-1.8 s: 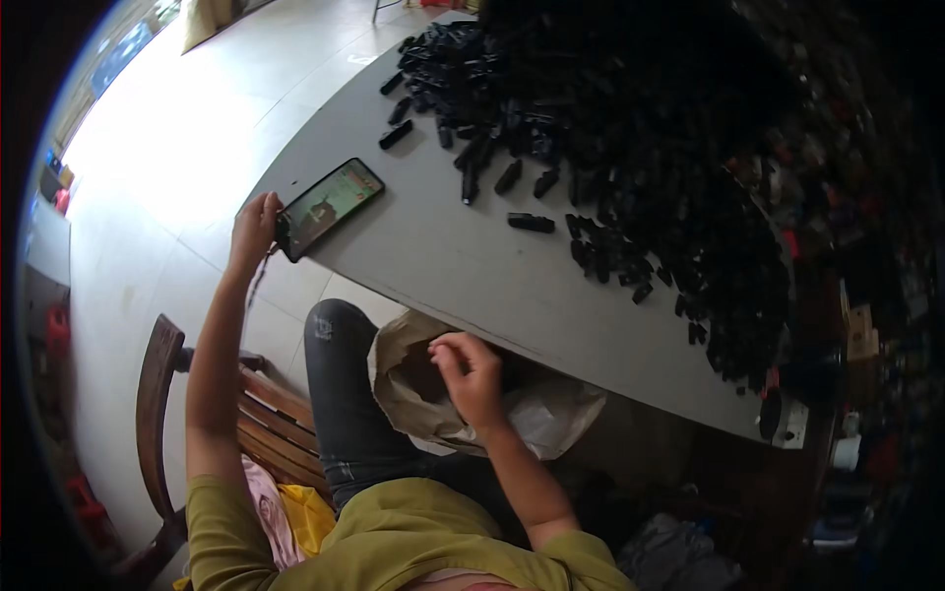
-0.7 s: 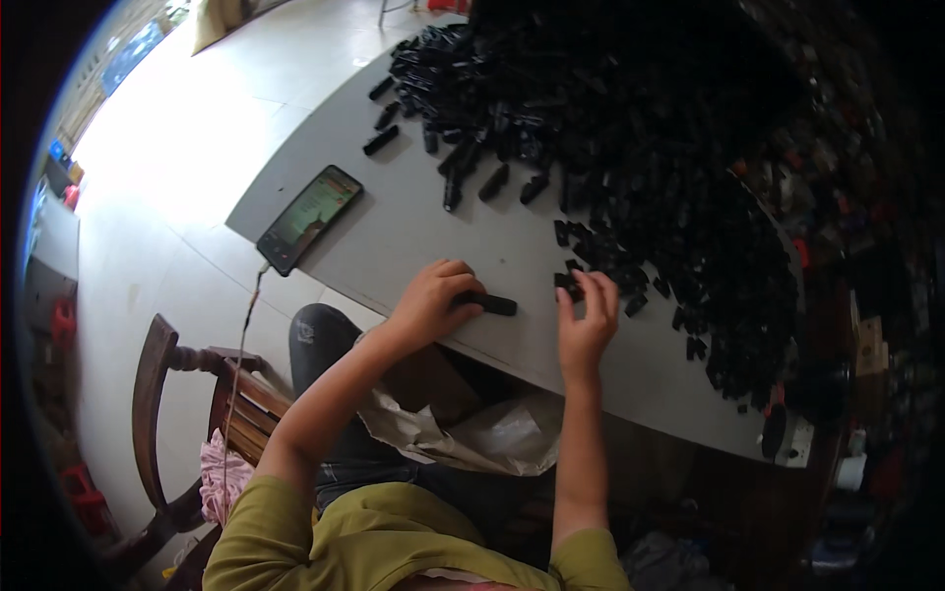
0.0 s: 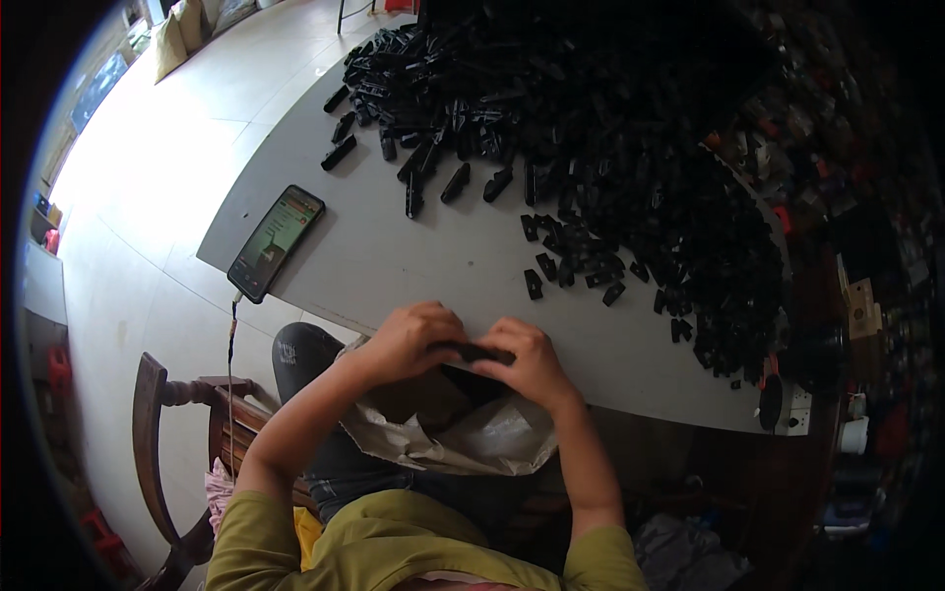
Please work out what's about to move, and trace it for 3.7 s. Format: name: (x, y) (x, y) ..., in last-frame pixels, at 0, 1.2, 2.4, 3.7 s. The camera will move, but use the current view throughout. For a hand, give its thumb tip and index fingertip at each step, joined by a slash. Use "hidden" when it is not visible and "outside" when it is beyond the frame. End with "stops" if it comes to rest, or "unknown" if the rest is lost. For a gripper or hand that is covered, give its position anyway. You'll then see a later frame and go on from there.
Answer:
long black plastic shell: hidden hidden (483, 338) (486, 365)
long black plastic shell: hidden hidden (414, 257) (492, 323)
small black plastic clip: hidden (534, 291) (533, 349) hidden
left hand: (452, 361)/(461, 342) (478, 256)/(491, 215) (463, 345)/(472, 325) (477, 334)/(481, 315)
right hand: (477, 361)/(480, 337) (527, 286)/(534, 267) (510, 354)/(518, 334) (520, 339)/(522, 311)

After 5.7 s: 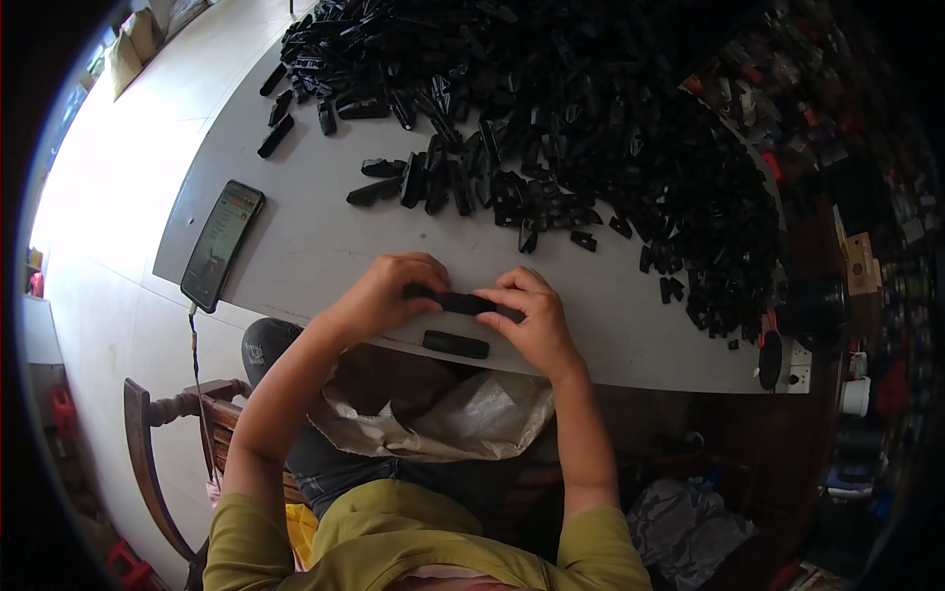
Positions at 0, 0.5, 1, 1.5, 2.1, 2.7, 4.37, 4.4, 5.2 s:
long black plastic shell: (455, 301) (461, 305) (463, 310) (463, 329) stops
long black plastic shell: (375, 192) (375, 192) (375, 192) (382, 188) (426, 256) (452, 274) (448, 309) stops
long black plastic shell: (413, 180) (413, 180) (413, 180) (413, 180) (413, 180) (413, 180) (453, 268) (457, 269) (469, 285)
small black plastic clip: hidden hidden hidden (525, 235) (561, 241) (510, 284) hidden hidden hidden
left hand: (436, 312)/(441, 294) (438, 314)/(445, 298) (441, 320)/(450, 302) (382, 198)/(378, 175) (436, 269)/(439, 240) (451, 284)/(452, 265) (443, 280)/(452, 261) (442, 281)/(451, 262) (409, 200)/(435, 172)
right hand: (479, 316)/(478, 290) (489, 325)/(491, 299) (484, 329)/(483, 303) (511, 240)/(527, 220) (557, 239)/(565, 222) (491, 284)/(494, 263) (493, 280)/(492, 251) (493, 283)/(492, 254) (578, 245)/(590, 235)

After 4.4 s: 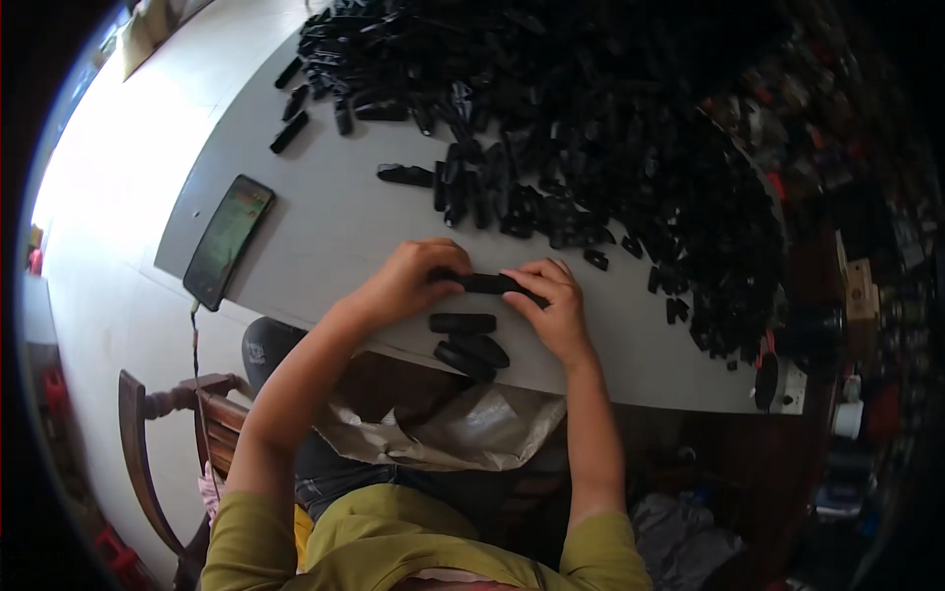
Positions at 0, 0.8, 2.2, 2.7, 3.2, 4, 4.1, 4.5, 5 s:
long black plastic shell: (472, 282) (485, 300) (485, 300) (485, 300) hidden hidden hidden hidden hidden
long black plastic shell: (405, 174) (408, 171) (479, 272) (483, 270) (480, 269) hidden hidden hidden hidden
long black plastic shell: hidden hidden hidden hidden hidden (470, 203) (470, 203) (465, 252) (467, 295)
small black plastic clip: hidden (599, 261) (531, 279) (531, 272) (524, 274) hidden hidden hidden hidden
small black plastic clip: hidden hidden hidden hidden hidden (582, 244) (568, 246) (565, 274) (515, 308)
left hand: (456, 292)/(466, 274) (426, 208)/(455, 182) (462, 283)/(469, 259) (475, 282)/(475, 262) (481, 281)/(480, 261) (456, 315)/(469, 294) (453, 252)/(468, 228) (450, 254)/(459, 237) (454, 304)/(465, 285)
right hand: (506, 297)/(507, 268) (590, 263)/(603, 254) (511, 283)/(514, 261) (515, 279)/(512, 256) (505, 279)/(505, 253) (578, 249)/(582, 229) (568, 249)/(571, 230) (552, 277)/(556, 259) (491, 313)/(500, 289)

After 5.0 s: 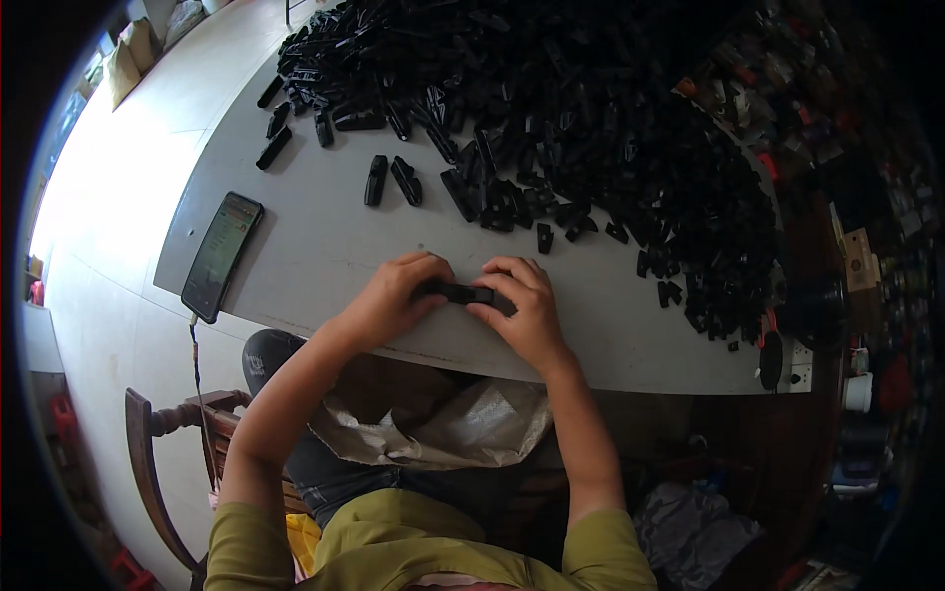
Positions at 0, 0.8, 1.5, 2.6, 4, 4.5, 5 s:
long black plastic shell: (447, 291) (471, 320) stops
long black plastic shell: (406, 180) (406, 180) (453, 273) (420, 310) stops
long black plastic shell: (459, 195) (459, 195) (459, 195) (454, 242) (481, 282) stops
long black plastic shell: hidden hidden hidden hidden (468, 207) (435, 232) (447, 235)
small black plastic clip: (545, 238) (542, 236) (488, 263) hidden hidden hidden hidden
small black plastic clip: hidden hidden hidden hidden (515, 213) (505, 231) (493, 224)
left hand: (437, 302)/(445, 283) (404, 212)/(421, 189) (443, 279)/(453, 259) (443, 248)/(450, 228) (462, 220)/(477, 195) (429, 242)/(436, 210) (429, 252)/(439, 226)
right hand: (475, 308)/(481, 284) (530, 242)/(544, 226) (490, 269)/(493, 251) (508, 236)/(500, 212) (506, 223)/(509, 193) (494, 235)/(502, 220) (482, 235)/(491, 220)

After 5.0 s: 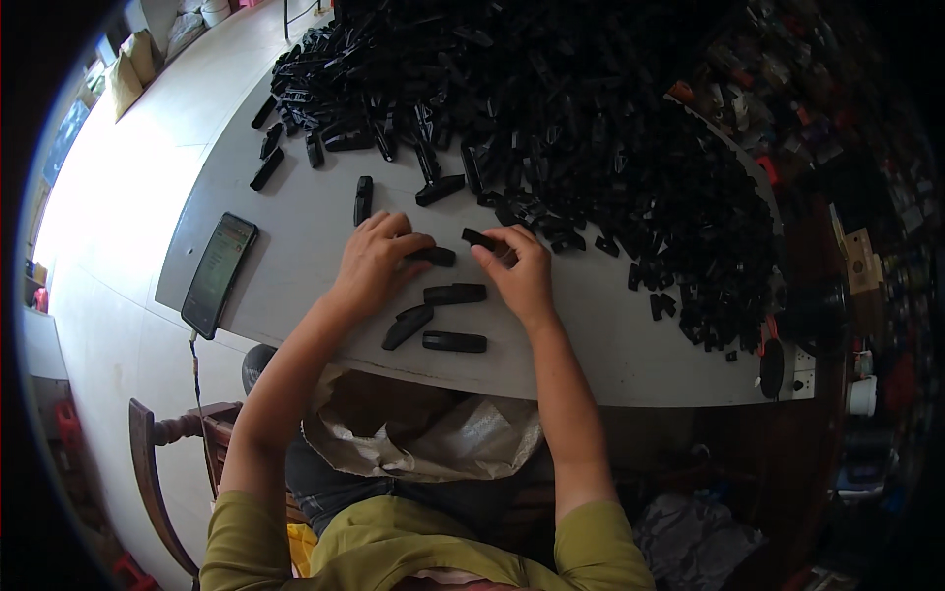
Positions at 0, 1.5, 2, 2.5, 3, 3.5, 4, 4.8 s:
long black plastic shell: (430, 256) (451, 288) stops
long black plastic shell: (363, 201) (363, 199) (450, 246) (447, 252) (459, 276) stops
long black plastic shell: (440, 189) (440, 189) (440, 189) (440, 189) (445, 211) (445, 231) (451, 259) (451, 259)
long black plastic shell: hidden hidden hidden hidden (433, 170) (433, 170) (433, 170) (448, 231)
left hand: (419, 270)/(428, 244) (375, 222)/(376, 204) (429, 256)/(436, 239) (433, 260)/(441, 246) (433, 221)/(443, 211) (437, 243)/(442, 223) (432, 216)/(442, 198) (433, 243)/(444, 225)
right hand: (471, 252)/(480, 237) (505, 243)/(512, 231) (497, 239)/(493, 217) (460, 265)/(464, 240) (488, 229)/(497, 213) (470, 246)/(476, 228) (479, 223)/(478, 198) (474, 242)/(476, 216)

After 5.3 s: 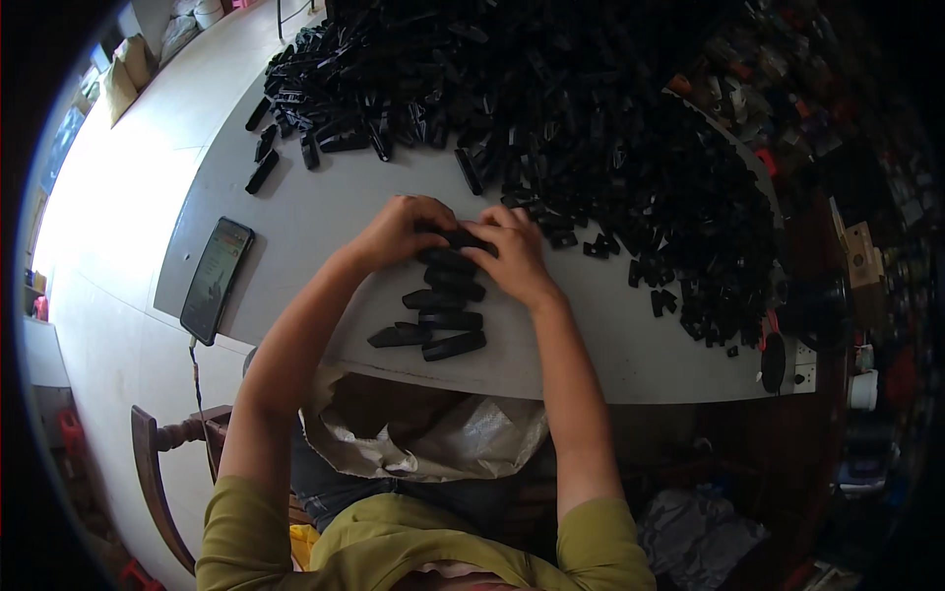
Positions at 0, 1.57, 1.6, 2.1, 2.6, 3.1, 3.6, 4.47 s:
small black plastic clip: hidden hidden hidden hidden hidden hidden (507, 327) (464, 358)
left hand: (438, 243)/(449, 228) (423, 335)/(426, 327) (424, 334)/(426, 325) (422, 335)/(435, 291) (421, 326)/(446, 292) (421, 323)/(443, 299) (409, 316)/(414, 297) (415, 380)/(417, 374)
right hand: (469, 250)/(465, 221) (494, 163)/(521, 125) (488, 166)/(515, 127) (409, 206)/(422, 160) (519, 236)/(538, 206) (510, 294)/(502, 275) (506, 324)/(504, 307) (462, 365)/(469, 343)

